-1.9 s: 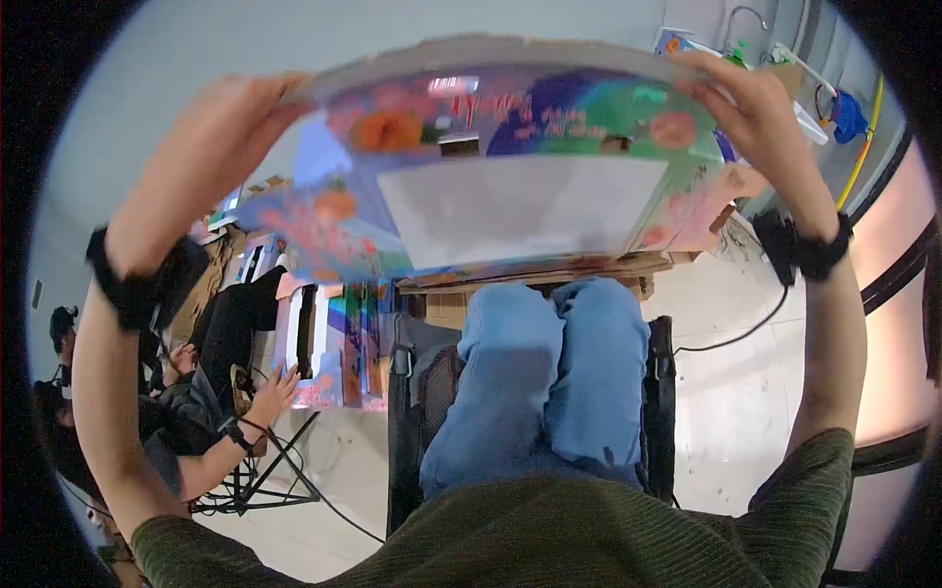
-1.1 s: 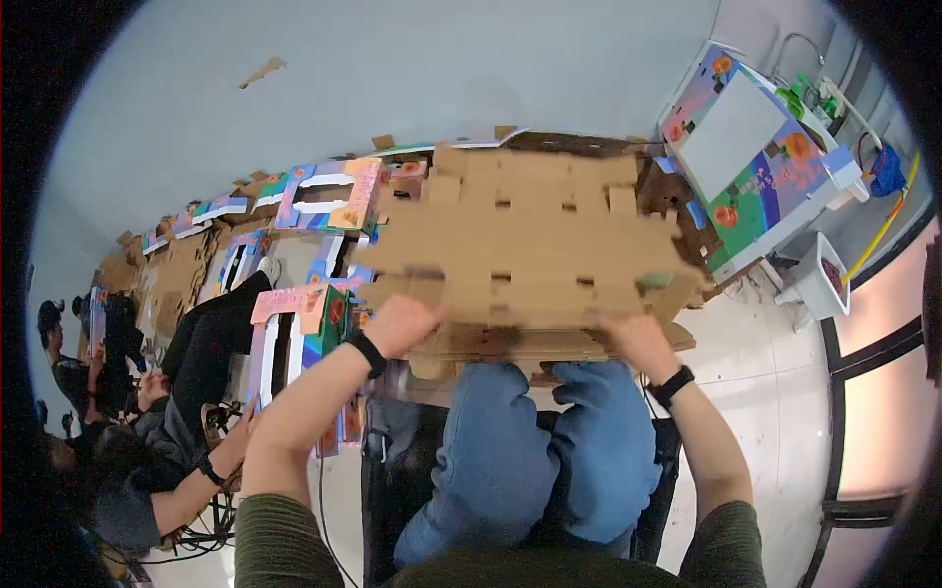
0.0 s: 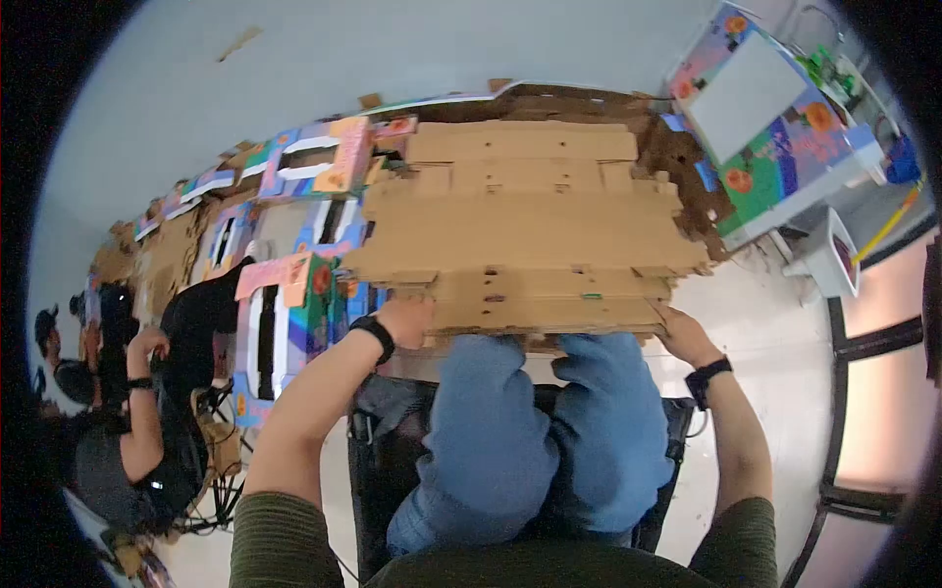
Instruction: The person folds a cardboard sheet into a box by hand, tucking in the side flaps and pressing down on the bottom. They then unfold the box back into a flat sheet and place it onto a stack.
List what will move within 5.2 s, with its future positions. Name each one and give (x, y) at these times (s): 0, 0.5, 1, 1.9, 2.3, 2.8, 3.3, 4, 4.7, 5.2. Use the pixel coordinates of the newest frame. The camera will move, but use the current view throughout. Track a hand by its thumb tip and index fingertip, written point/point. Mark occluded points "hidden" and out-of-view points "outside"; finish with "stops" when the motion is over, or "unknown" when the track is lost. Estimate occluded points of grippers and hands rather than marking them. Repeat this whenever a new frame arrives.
flattened printed cardboard box sheet: (523, 235) (518, 233) (513, 232) (489, 235) (503, 230) (503, 230) hidden hidden hidden hidden
colorful peach-print cardboard box: (283, 331) (283, 331) (283, 331) (291, 342) (284, 336) (275, 281) (494, 360) (510, 393) (517, 400) (534, 422)
left hand: (416, 340)/(421, 311) (445, 294)/(433, 266) (443, 301)/(430, 285) (262, 412)/(266, 415) (268, 408)/(285, 397) (228, 424)/(241, 401) (251, 498)/(279, 470) outside outside/(596, 577) outside/(583, 584)
right hand: (655, 333)/(648, 298) (638, 290)/(642, 275) (641, 309)/(636, 288) (691, 309)/(697, 289) (705, 328)/(714, 303) (726, 367)/(741, 329) (773, 535)/(731, 472) (697, 561)/(728, 497) outside outside

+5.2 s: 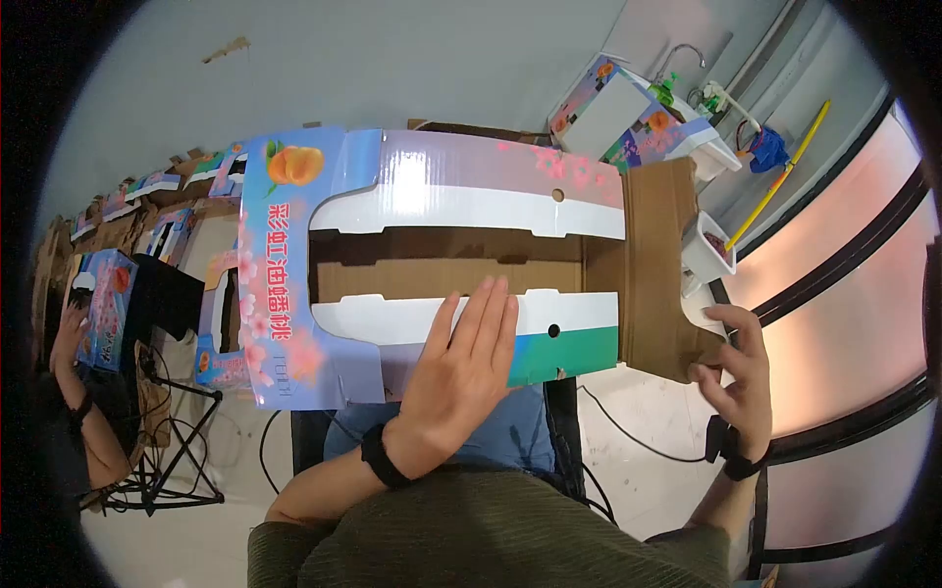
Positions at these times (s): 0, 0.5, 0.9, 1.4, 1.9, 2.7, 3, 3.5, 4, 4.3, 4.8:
colorful peach-print cardboard box: (449, 268) (458, 267) (445, 274) (454, 289) (449, 272) (452, 271) (452, 263) (460, 263) (468, 234) (451, 239) (417, 241)
left hand: (511, 381)/(505, 301) (526, 379)/(520, 294) (514, 387)/(508, 313) (368, 395)/(392, 337) (382, 385)/(367, 353) (377, 446)/(361, 428) (357, 402)/(384, 375) (349, 207)/(353, 135) (345, 189)/(341, 117) (337, 210)/(333, 160) (379, 345)/(418, 288)
right hand: (694, 378)/(702, 361) (729, 349)/(769, 324) (491, 405)/(507, 287) (455, 406)/(470, 302) (433, 400)/(433, 288) (441, 399)/(438, 297) (439, 403)/(434, 295) (439, 409)/(434, 296) (477, 378)/(455, 270) (534, 339)/(490, 241) (614, 204)/(597, 174)

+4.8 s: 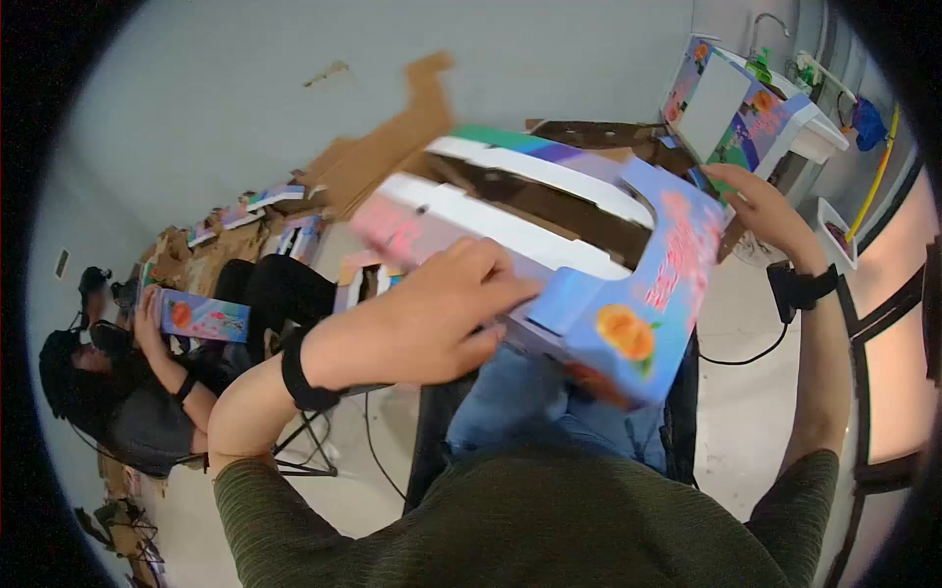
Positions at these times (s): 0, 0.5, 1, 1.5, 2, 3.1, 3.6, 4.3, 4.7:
colorful peach-print cardboard box: (537, 243) (527, 252) (526, 262) (519, 268) (509, 235) (555, 212) (549, 190) (545, 100) (550, 197)
left hand: (499, 336)/(535, 287) (570, 368)/(618, 303) (585, 331)/(589, 282) (581, 330)/(587, 280) (614, 323)/(647, 293) (520, 277)/(529, 266) (481, 244)/(495, 227) (448, 120)/(471, 98) (485, 257)/(500, 244)
right hand: (725, 197)/(704, 167) (664, 297)/(659, 261) (635, 372)/(645, 361) (757, 376)/(767, 367) (818, 283)/(807, 280) (765, 280)/(787, 234) (714, 230)/(687, 217) (675, 107)/(652, 88) (635, 250)/(619, 239)

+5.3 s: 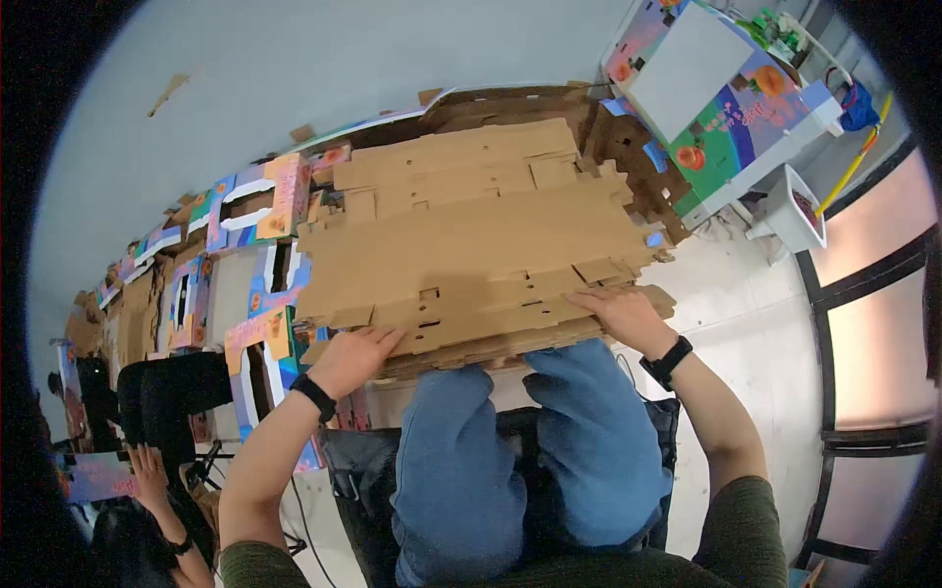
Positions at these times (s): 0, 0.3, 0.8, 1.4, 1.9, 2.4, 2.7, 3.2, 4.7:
colorful peach-print cardboard box: (478, 247) (474, 250) (478, 235) (478, 248) (468, 245) (478, 228) (475, 201) (466, 223) (477, 218)
stack of flat cardboard sheets: (493, 350) (493, 350) (493, 350) (493, 350) (483, 350) (495, 306) (505, 286) (499, 305) (491, 322)
left hand: (380, 354)/(412, 322) (381, 361)/(404, 328) (380, 361)/(395, 327) (393, 356)/(409, 328) (384, 374)/(397, 329) (390, 359)/(402, 315) (402, 362)/(412, 316) (427, 332)/(434, 315) (351, 320)/(350, 306)
right hand: (600, 314)/(573, 293) (598, 315)/(574, 294) (602, 300)/(578, 278) (604, 320)/(586, 297) (599, 334)/(589, 294) (611, 283)/(598, 256) (623, 222)/(598, 208) (630, 286)/(615, 266) (644, 337)/(637, 303)

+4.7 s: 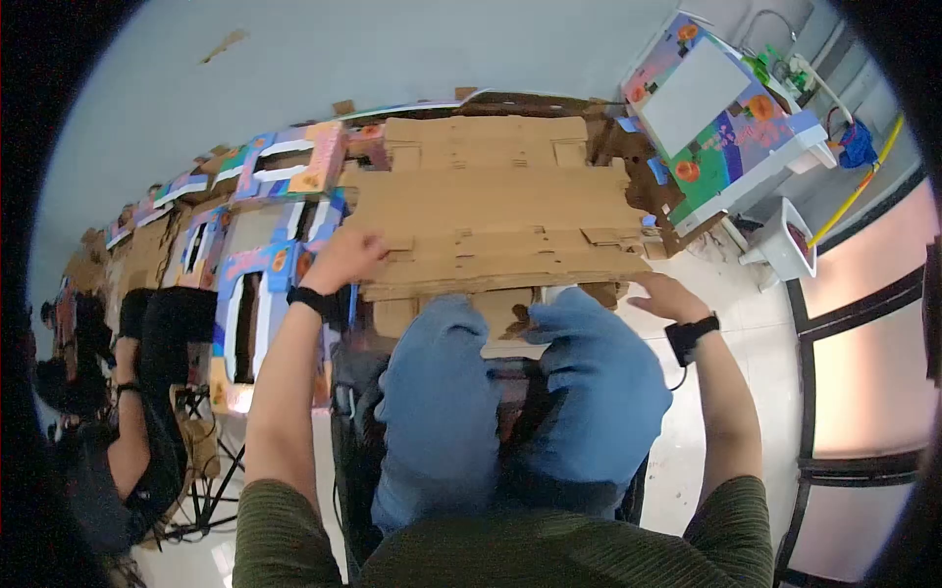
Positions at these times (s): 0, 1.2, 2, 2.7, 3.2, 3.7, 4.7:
colorful peach-print cardboard box: (493, 203) (467, 194) stops
stack of flat cardboard sheets: (500, 272) (474, 312) (474, 312) (474, 312) (474, 312) (474, 312) (500, 294)
left hand: (384, 247)/(383, 239) (362, 409)/(326, 370) (368, 408)/(334, 381) (352, 386)/(332, 365) (366, 418)/(356, 382) (331, 274)/(331, 279) (402, 296)/(379, 288)
right hand: (631, 304)/(626, 276) (627, 370)/(645, 342) (632, 391)/(647, 363) (631, 368)/(651, 347) (633, 371)/(649, 350) (659, 309)/(651, 318) (598, 304)/(608, 313)

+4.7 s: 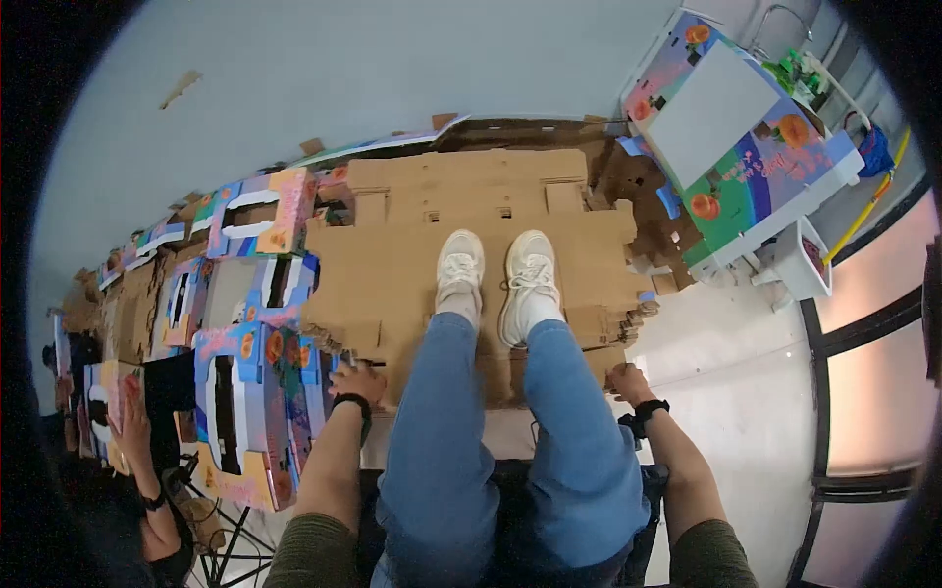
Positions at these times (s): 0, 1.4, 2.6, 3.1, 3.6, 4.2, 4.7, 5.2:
stack of flat cardboard sheets: (493, 360) (370, 374) stops
colorful peach-print cardboard box: (238, 412) (239, 408) (474, 239) stops
colorful peach-print cardboard box: hidden hidden (232, 457) (258, 410) (240, 352) (467, 244) (470, 231) (476, 197)
left hand: (383, 376)/(358, 364) (280, 434)/(234, 413) (279, 424)/(261, 396) (310, 460)/(267, 441) (245, 391)/(226, 380) (383, 352)/(397, 252) (285, 274)/(328, 264) (332, 224)/(366, 224)
right hand: (603, 370)/(614, 376) (635, 469)/(631, 457) (640, 465)/(637, 461) (639, 461)/(638, 458) (643, 463)/(638, 457) (666, 407)/(668, 379) (672, 237)/(618, 240) (646, 221)/(595, 236)

